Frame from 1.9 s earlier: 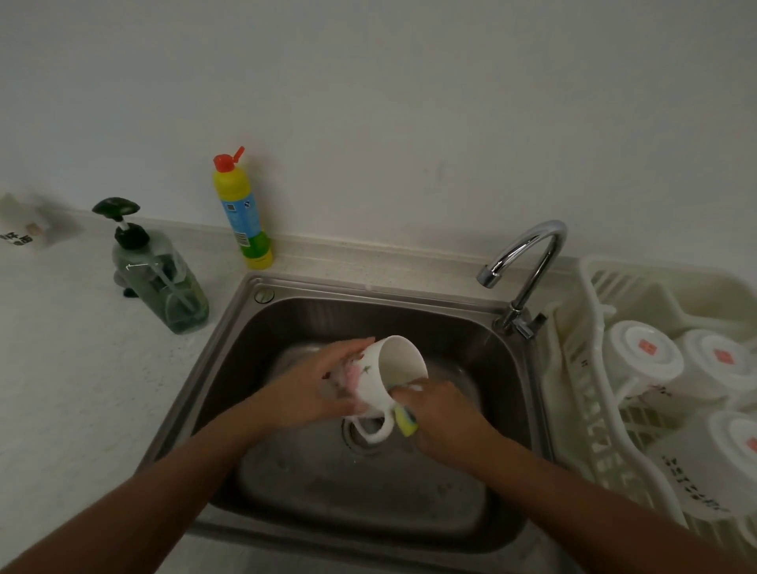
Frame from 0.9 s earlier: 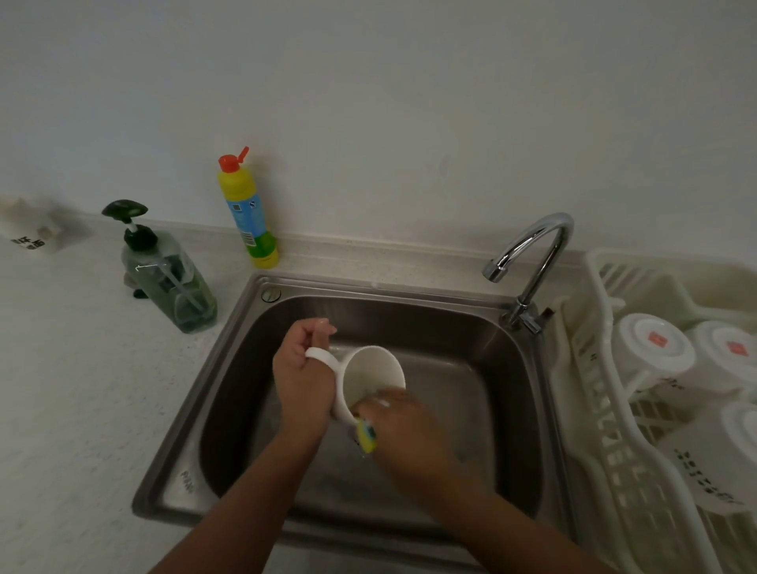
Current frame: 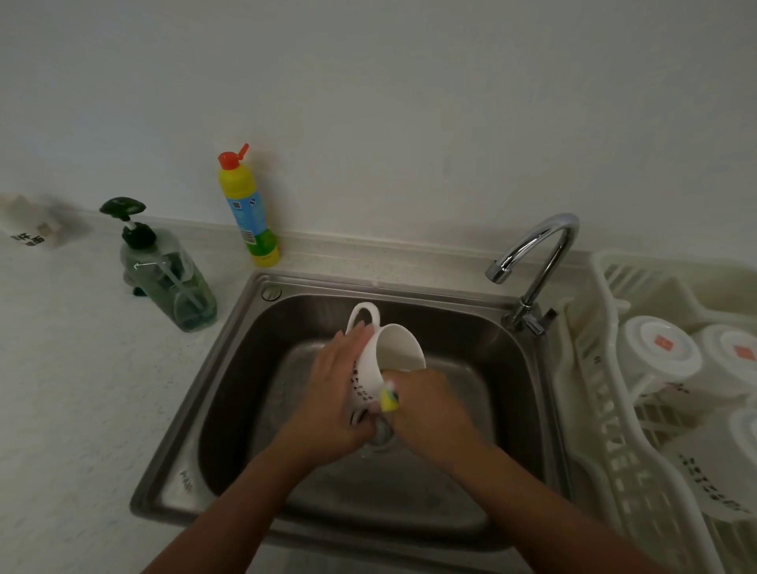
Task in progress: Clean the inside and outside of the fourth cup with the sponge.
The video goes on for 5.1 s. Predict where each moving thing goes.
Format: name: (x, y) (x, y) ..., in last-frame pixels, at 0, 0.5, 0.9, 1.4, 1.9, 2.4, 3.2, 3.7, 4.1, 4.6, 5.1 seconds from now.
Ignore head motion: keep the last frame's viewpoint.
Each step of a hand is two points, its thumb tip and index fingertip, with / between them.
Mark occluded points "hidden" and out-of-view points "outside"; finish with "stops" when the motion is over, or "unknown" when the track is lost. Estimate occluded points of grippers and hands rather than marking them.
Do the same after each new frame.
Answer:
white mug with pink flowers: (382, 361) (373, 367) (381, 368) (374, 375) (376, 380) (377, 371) (370, 370) (373, 386) (383, 364) (376, 394) (373, 373)
yellow and green sponge: (388, 399) (374, 405) (382, 384) (387, 391) (407, 428) (390, 412) (408, 422) (426, 430) (410, 424) (419, 449) (408, 427)
left hand: (391, 411)/(371, 330) (386, 414)/(368, 325) (391, 425)/(381, 328) (392, 426)/(383, 326) (387, 433)/(385, 320) (399, 404)/(364, 333) (385, 412)/(377, 321) (388, 431)/(397, 334) (405, 415)/(389, 317) (387, 441)/(392, 351) (396, 427)/(395, 325)
right hand: (369, 406)/(370, 380) (360, 410)/(354, 401) (357, 375)/(350, 375) (363, 400)/(358, 390) (400, 428)/(381, 405) (375, 411)/(367, 395) (419, 439)/(388, 392) (431, 430)/(393, 397) (405, 431)/(391, 406) (403, 434)/(388, 421) (405, 441)/(381, 401)

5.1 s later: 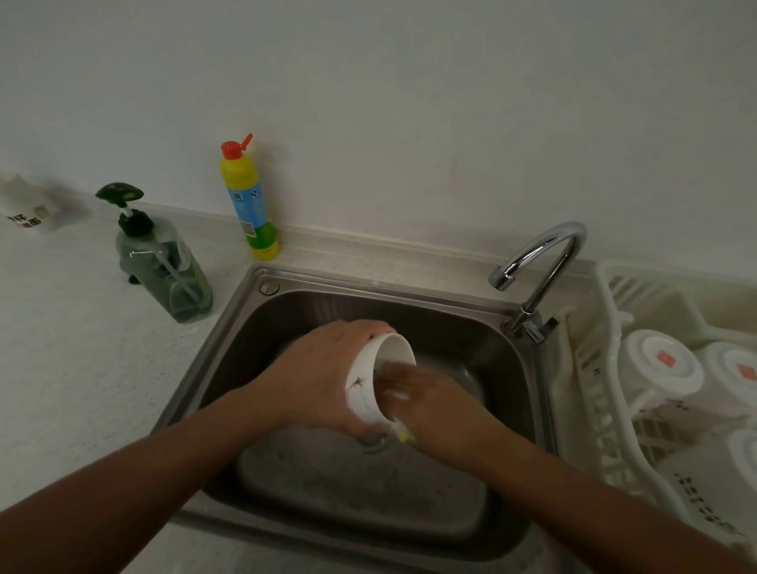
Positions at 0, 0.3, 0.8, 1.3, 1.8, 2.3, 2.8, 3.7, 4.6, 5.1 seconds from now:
white mug with pink flowers: (369, 376) (363, 407) (366, 395) (397, 355) (375, 366) (381, 360) (383, 361) (370, 365) (358, 372) (360, 395)
yellow and green sponge: (402, 432) (403, 420) (403, 400) (404, 379) (399, 390) (385, 394) (376, 401) (377, 413) (405, 420) (393, 405)
left hand: (390, 433)/(394, 328) (368, 446)/(406, 366) (370, 416)/(408, 357) (390, 370)/(396, 333) (367, 332)/(369, 331) (358, 364)/(367, 322) (400, 401)/(374, 331) (389, 411)/(376, 322) (377, 417)/(377, 318) (376, 432)/(398, 339)
right hand: (398, 446)/(376, 404) (398, 442)/(368, 416) (407, 439)/(380, 411) (371, 383)/(378, 374) (355, 392)/(364, 373) (356, 400)/(356, 382) (349, 396)/(363, 361) (355, 410)/(344, 373) (417, 420)/(393, 392) (438, 395)/(394, 381)

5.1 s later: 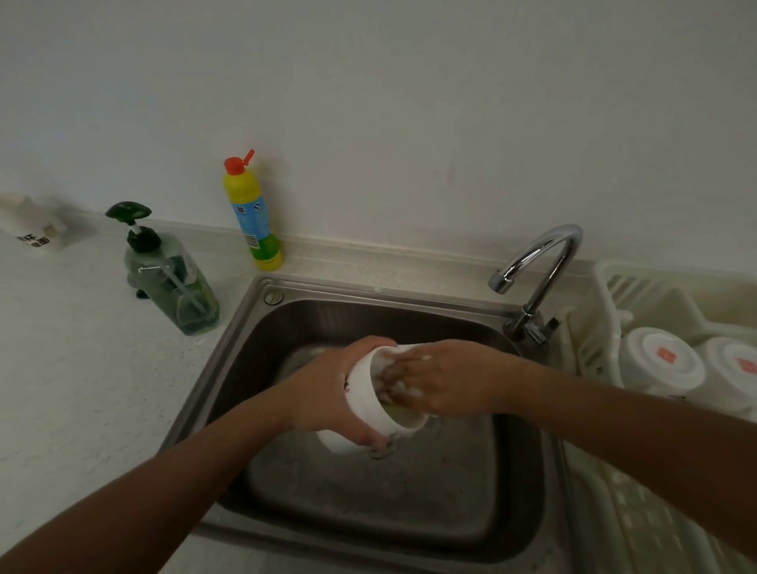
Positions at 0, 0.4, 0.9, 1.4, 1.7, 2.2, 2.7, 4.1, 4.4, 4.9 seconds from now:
white mug with pink flowers: (367, 400) (362, 402) (376, 383) (370, 422) (362, 428) (353, 384) (376, 357) (368, 360) (324, 341) (333, 337)
yellow and green sponge: (399, 409) (392, 414) (388, 423) (402, 425) (408, 423) (418, 419) (412, 421) (379, 417) (413, 323) (384, 370)
left hand: (383, 437)/(401, 344) (377, 438)/(404, 346) (385, 434)/(399, 334) (384, 452)/(418, 371) (378, 423)/(424, 398) (370, 418)/(395, 339) (398, 402)/(385, 307) (391, 395)/(369, 323) (355, 369)/(306, 305) (373, 372)/(317, 304)
right hand: (443, 398)/(399, 386) (434, 406)/(392, 394) (378, 418)/(359, 387) (434, 400)/(399, 399) (411, 367)/(377, 375) (414, 405)/(385, 391) (407, 412)/(386, 390) (376, 415)/(364, 388) (429, 336)/(411, 312) (382, 349)/(374, 323)

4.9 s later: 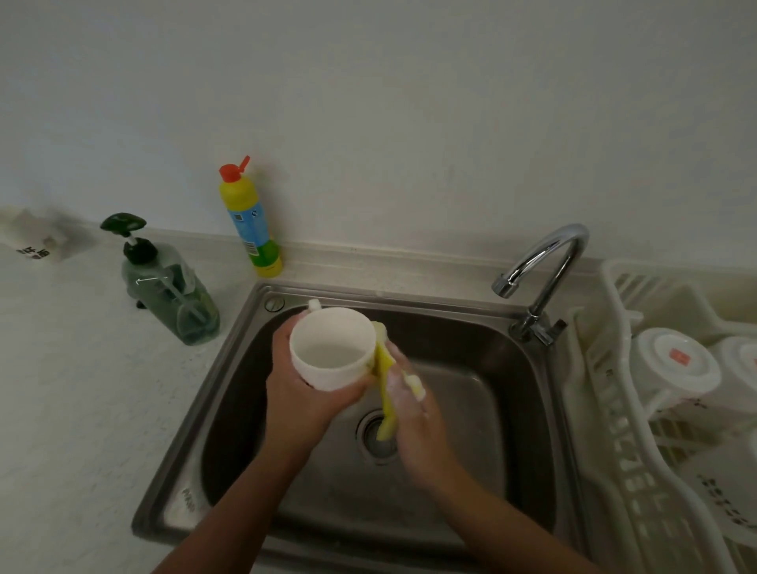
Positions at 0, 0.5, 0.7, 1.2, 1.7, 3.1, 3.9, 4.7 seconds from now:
white mug with pink flowers: (332, 348) (375, 377) (366, 375) (379, 376) (384, 381) (387, 337) (377, 363) (380, 360)
yellow and green sponge: (386, 381) (414, 411) (410, 375) (424, 371) (456, 391) (407, 340) (403, 359) (408, 368)
left hand: (375, 383)/(316, 313) (404, 416)/(357, 325) (399, 418)/(355, 327) (408, 416)/(365, 326) (418, 420)/(370, 334) (359, 329)/(392, 337) (356, 341)/(401, 348) (342, 347)/(333, 384)
right hand: (383, 360)/(375, 332) (414, 365)/(384, 365) (421, 362)/(394, 347) (426, 362)/(399, 357) (432, 371)/(403, 369) (399, 402)/(389, 348) (390, 378)/(390, 320) (401, 401)/(410, 338)

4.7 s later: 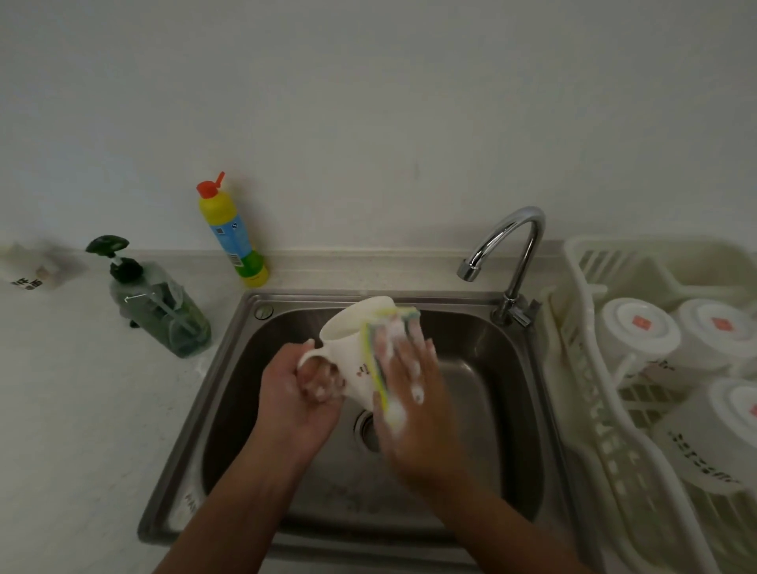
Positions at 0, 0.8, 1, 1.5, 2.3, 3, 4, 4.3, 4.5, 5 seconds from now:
white mug with pink flowers: (355, 349) (335, 344) (335, 340) (350, 350) (342, 420) (338, 408) (343, 405) (339, 404) (334, 403) (343, 371)
yellow and green sponge: (381, 354) (374, 356) (375, 354) (391, 349) (391, 360) (369, 361) (370, 347) (373, 346) (357, 364) (371, 323)
left hand: (320, 340)/(310, 373) (309, 327)/(314, 334) (311, 333)/(314, 338) (323, 334)/(323, 331) (348, 338)/(333, 365) (335, 325)/(324, 348) (334, 325)/(322, 350) (327, 328)/(321, 347) (327, 331)/(328, 343) (309, 319)/(302, 335)
right hand: (378, 385)/(380, 326) (362, 365)/(377, 315) (342, 363)/(393, 308) (389, 343)/(387, 307) (375, 348)/(357, 348) (373, 349)/(346, 333) (387, 344)/(358, 325) (387, 343)/(361, 331) (367, 348)/(336, 334) (379, 325)/(356, 300)

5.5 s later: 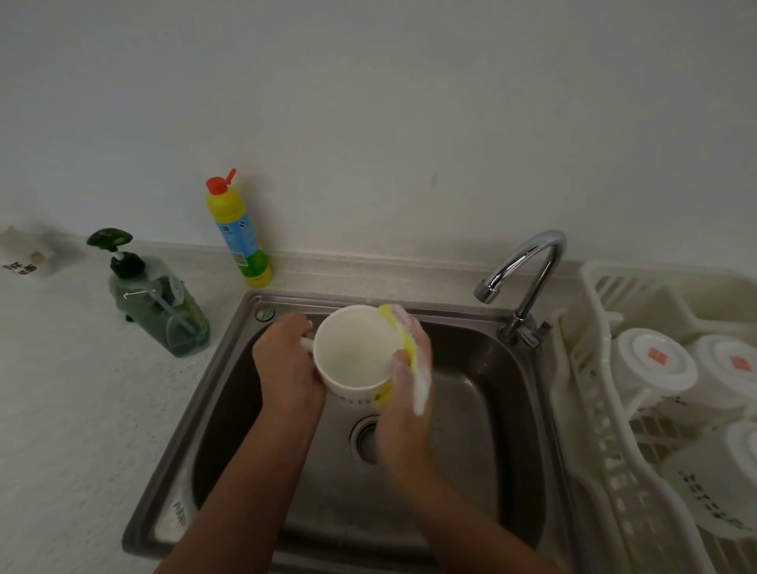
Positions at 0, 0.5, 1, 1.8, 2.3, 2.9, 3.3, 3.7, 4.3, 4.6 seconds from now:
white mug with pink flowers: (356, 354) (373, 377) (366, 382) (380, 399) (373, 357) (381, 379) (384, 401) (367, 391) (363, 361) (371, 384)
yellow and green sponge: (406, 346) (412, 333) (382, 360) (390, 344) (370, 378) (419, 374) (408, 373) (414, 386) (393, 388) (393, 359)
left hand: (313, 325)/(313, 335) (330, 342)/(325, 360) (342, 351)/(378, 361) (352, 352)/(390, 365) (340, 345)/(374, 357) (320, 359)/(340, 380) (337, 379)/(359, 399) (349, 418)/(341, 413) (359, 398)/(360, 394) (378, 414)/(378, 408)
right hand: (396, 345)/(393, 309) (430, 339)/(410, 327) (378, 377)/(383, 331) (396, 364)/(391, 318) (388, 399)/(376, 346) (417, 396)/(422, 345) (406, 392)/(408, 348) (412, 411)/(421, 359) (412, 414)/(408, 370) (396, 389)/(403, 342)

